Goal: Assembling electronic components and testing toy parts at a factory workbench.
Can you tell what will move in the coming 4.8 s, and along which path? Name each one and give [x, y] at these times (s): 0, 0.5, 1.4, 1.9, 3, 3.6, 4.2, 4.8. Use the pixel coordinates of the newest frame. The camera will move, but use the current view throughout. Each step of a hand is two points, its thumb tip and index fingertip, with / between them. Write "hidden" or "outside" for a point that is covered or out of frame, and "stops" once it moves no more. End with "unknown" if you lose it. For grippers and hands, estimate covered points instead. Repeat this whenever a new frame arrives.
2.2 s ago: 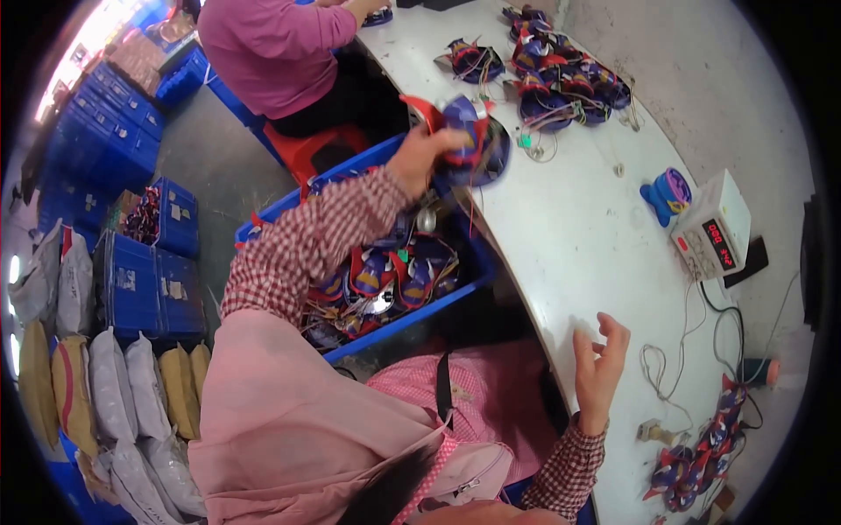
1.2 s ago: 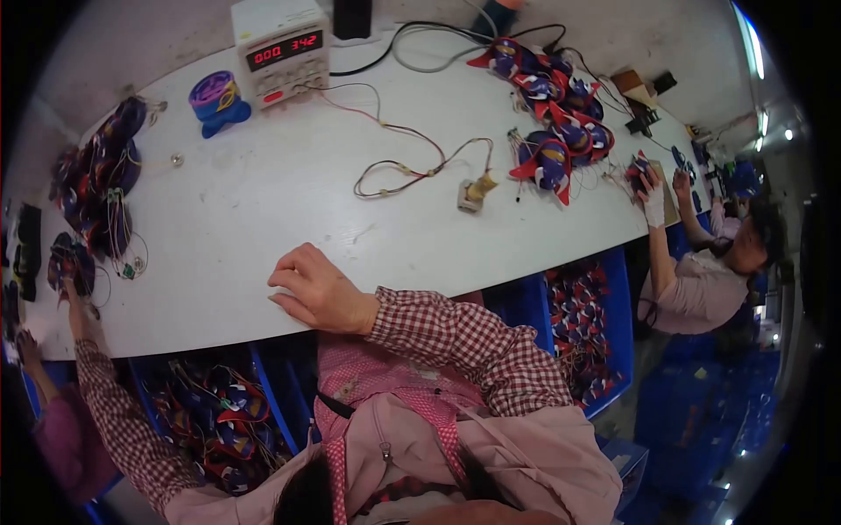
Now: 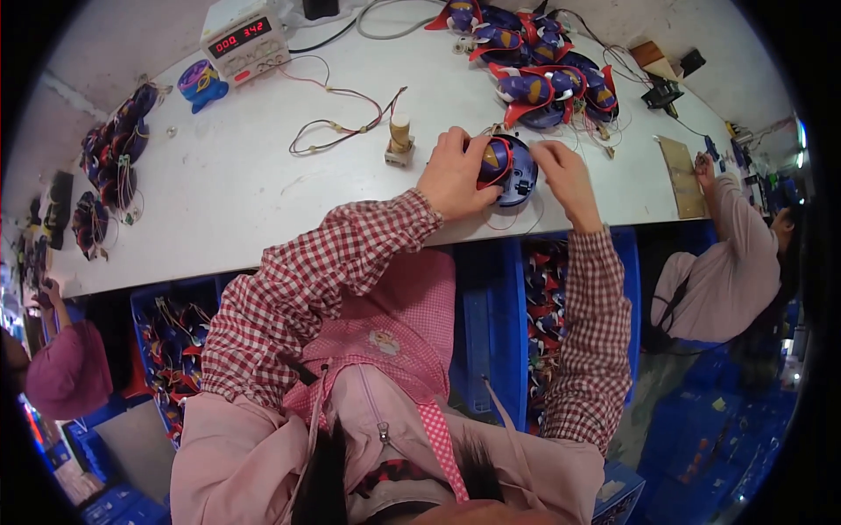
purple toy shell with red wings: [491, 160] [387, 242] [208, 176] [195, 181] stops
round blue toy base: [514, 173] [540, 235] [375, 196] [373, 196] [340, 196] [338, 196] [323, 194] [323, 194]
wired battery test probe: [399, 144] [399, 144] [399, 144] [402, 139] [326, 200] [334, 188] stops
wire harness with small circuit boards: hidden [474, 209] [225, 238] [181, 230] [181, 230] [181, 230] [199, 217] [195, 224]
left hand: [497, 191]/[486, 140] [392, 289]/[390, 218] [198, 195]/[208, 167] [208, 197]/[206, 162] [313, 191]/[308, 185] [317, 185]/[310, 179] [169, 208]/[161, 202] [182, 222]/[177, 218]
right hand: [531, 151]/[532, 153] [561, 204]/[550, 202] [392, 174]/[393, 178] [404, 137]/[422, 117] [335, 211]/[330, 192] [335, 193]/[333, 181] [206, 249]/[215, 218] [225, 234]/[232, 221]

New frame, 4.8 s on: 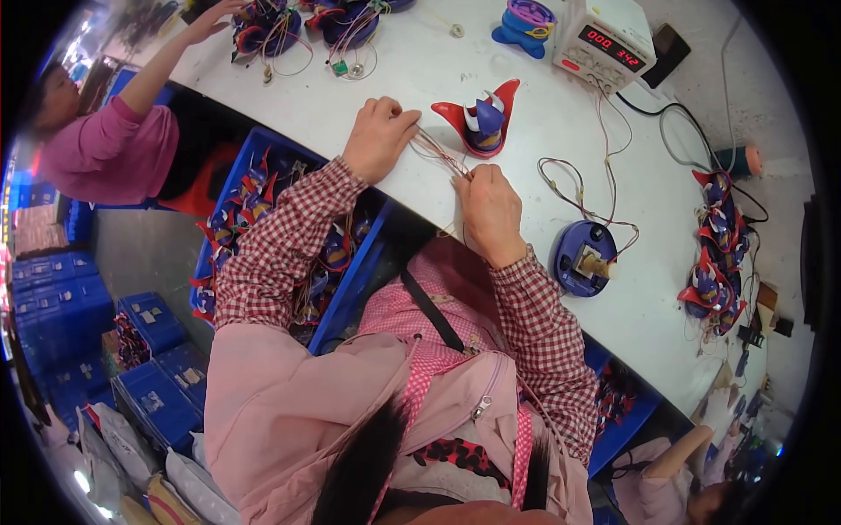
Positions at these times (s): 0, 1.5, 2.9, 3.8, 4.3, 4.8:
wire harness with small circuit boards: [444, 155] [463, 187] [513, 195] stops
left hand: [412, 127]/[408, 118] [391, 196]/[394, 202] [469, 236]/[461, 233] [473, 236]/[466, 233] [476, 235]/[472, 236] [474, 226]/[469, 227]
right hand: [456, 185]/[474, 181] [446, 276]/[445, 285] [499, 257]/[490, 259] [493, 257]/[487, 258] [482, 255]/[489, 249] [476, 252]/[484, 243]

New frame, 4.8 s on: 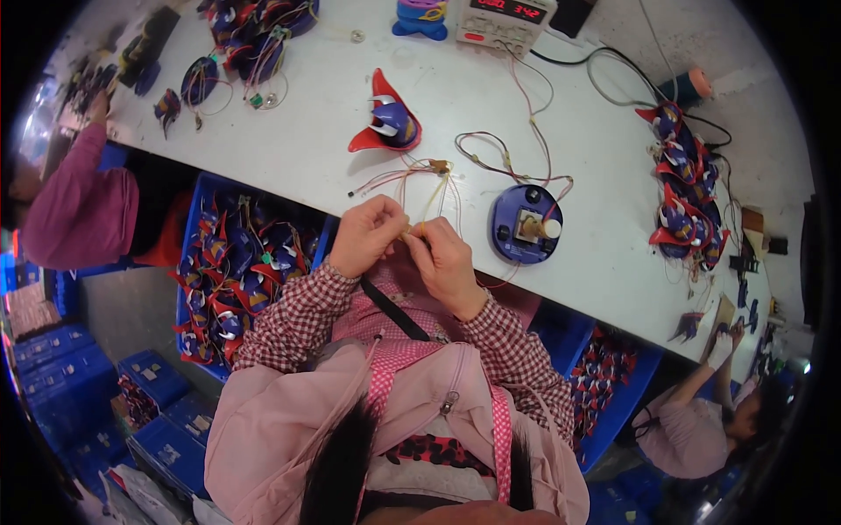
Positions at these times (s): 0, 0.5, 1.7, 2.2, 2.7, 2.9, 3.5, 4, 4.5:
purple toy shell with red wings: [392, 122] [392, 122] [392, 122] [406, 99] [428, 112] [420, 118] [531, 210] [314, 145] [188, 109]
round blue toy base: [526, 224] [523, 222] [531, 220] [531, 220] [531, 220] [531, 220] [529, 241] [349, 163] [203, 119]
wire harness with small circuit boards: [428, 179] [411, 173] [411, 173] [418, 157] [432, 164] [432, 176] hidden hidden hidden
left hand: [404, 217]/[401, 220] [502, 263]/[504, 185] [403, 165]/[371, 130] [417, 119]/[382, 78] [419, 110]/[424, 99] [417, 129]/[426, 117] [524, 241]/[526, 197] [327, 166]/[331, 130] [188, 102]/[187, 96]
right hand: [409, 242]/[416, 231] [533, 250]/[555, 239] [562, 203]/[578, 186] [439, 158]/[449, 149] [452, 140]/[456, 132] [455, 148]/[459, 137] [554, 224]/[566, 214] [426, 177]/[440, 145] [400, 199]/[409, 186]

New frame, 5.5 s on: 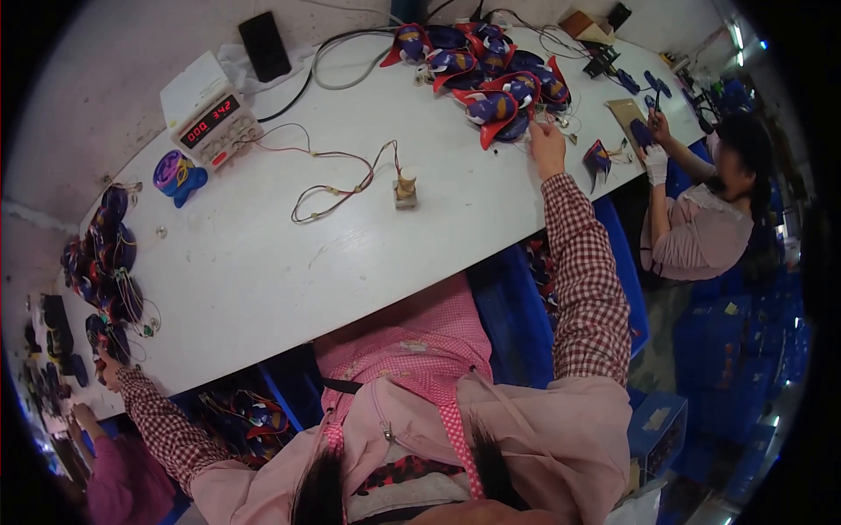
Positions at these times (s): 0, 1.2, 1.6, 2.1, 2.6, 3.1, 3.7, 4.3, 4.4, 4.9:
wired battery test probe: [405, 192] [405, 192] [405, 192] [405, 192] [410, 182] [381, 235] [376, 243] stops
purple toy shell with red wings: [491, 112] [493, 215] [370, 343] [222, 259] stops
round blue toy base: [514, 127] [522, 221] [511, 254] [383, 238] [382, 235] [379, 238] stops
wire harness with small circuit boards: hidden hidden [432, 339] [256, 324] [256, 324] [256, 324] [256, 324] [276, 316] [274, 318] [283, 322]
left hand: [97, 345]/[111, 372] [495, 250]/[498, 197] [378, 366]/[371, 310] [216, 281]/[221, 246] [262, 265]/[253, 224] [351, 231]/[336, 223] [355, 231]/[346, 223] [328, 359]/[329, 354] [329, 359]/[332, 355] [259, 339]/[252, 306]
right hand: [531, 122]/[533, 127] [539, 230]/[534, 217] [540, 263]/[529, 256] [407, 247]/[410, 239] [406, 181]/[418, 155] [383, 234]/[384, 220] [378, 247]/[381, 234] [345, 361]/[340, 344] [334, 354]/[330, 340] [305, 344]/[308, 357]

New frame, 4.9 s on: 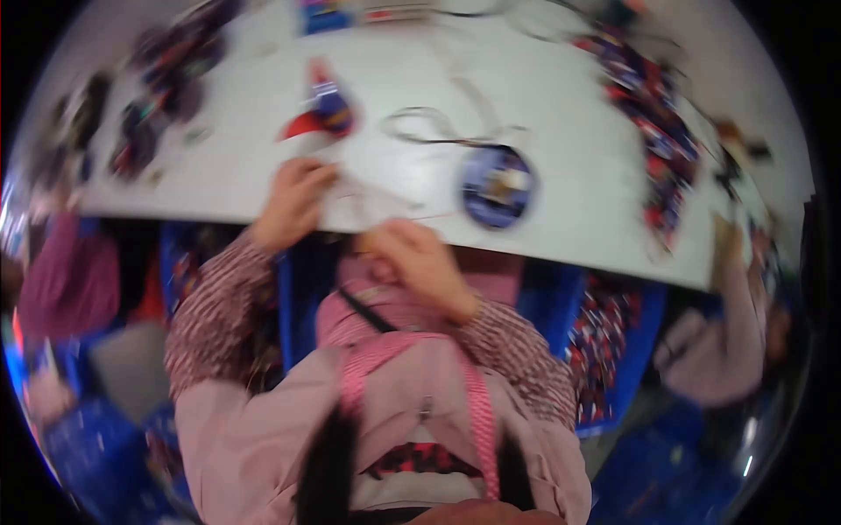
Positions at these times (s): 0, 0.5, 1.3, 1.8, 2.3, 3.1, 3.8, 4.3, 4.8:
wire harness with small circuit boards: [357, 201] [357, 160] [377, 172] [357, 179] [352, 180] [349, 189] [348, 185] stops
left hand: [310, 205]/[326, 168] [330, 193]/[329, 161] [338, 187]/[332, 167] [345, 248]/[327, 232] [338, 267]/[338, 255] [392, 219]/[397, 222] stops
right hand: [371, 236]/[363, 250] [358, 183]/[350, 205] [418, 202]/[414, 206] [413, 209]/[417, 206] [415, 208]/[418, 200] [408, 220]/[412, 213] [409, 227]/[414, 217] stops

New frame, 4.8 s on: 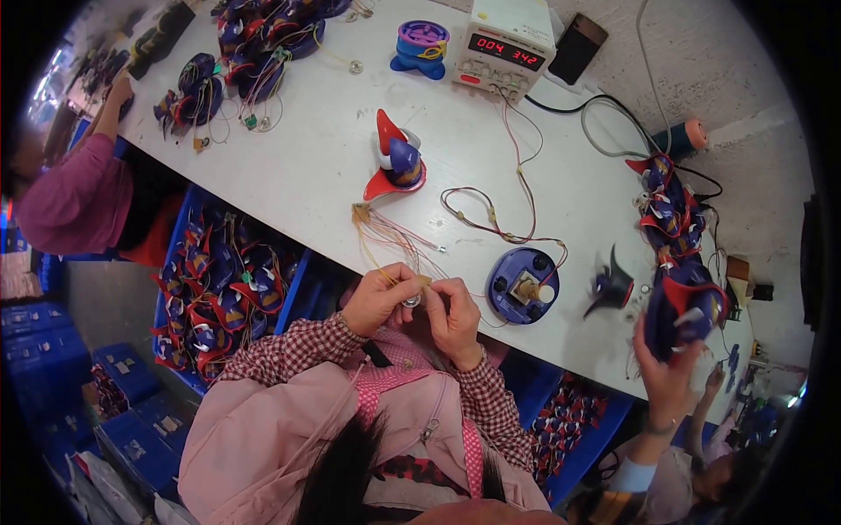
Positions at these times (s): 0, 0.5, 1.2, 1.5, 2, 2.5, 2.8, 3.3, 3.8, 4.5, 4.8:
wired battery test probe: [531, 290] [531, 290] [531, 290] [531, 290] [532, 276] [583, 255] [580, 179] [565, 193] stops
purple toy shell with red wings: [399, 159] [399, 159] [399, 159] [399, 159] [399, 159] [399, 159] [399, 159] [397, 155] [413, 137] [511, 252] [508, 254]
wire harness with small circuit boards: [385, 234] [390, 237] [388, 235] [389, 244] [389, 244] [389, 244] [389, 244] [389, 244] [415, 266] [450, 295] [462, 298]
right hand: [429, 293]/[435, 287] [427, 291]/[431, 284] [420, 295]/[427, 285] [519, 328]/[540, 315] [520, 270]/[536, 267] [572, 249]/[581, 249] [572, 170]/[585, 179] [413, 239]/[424, 217] [374, 200]/[375, 188] [531, 268]/[546, 265] [533, 268]/[541, 264]

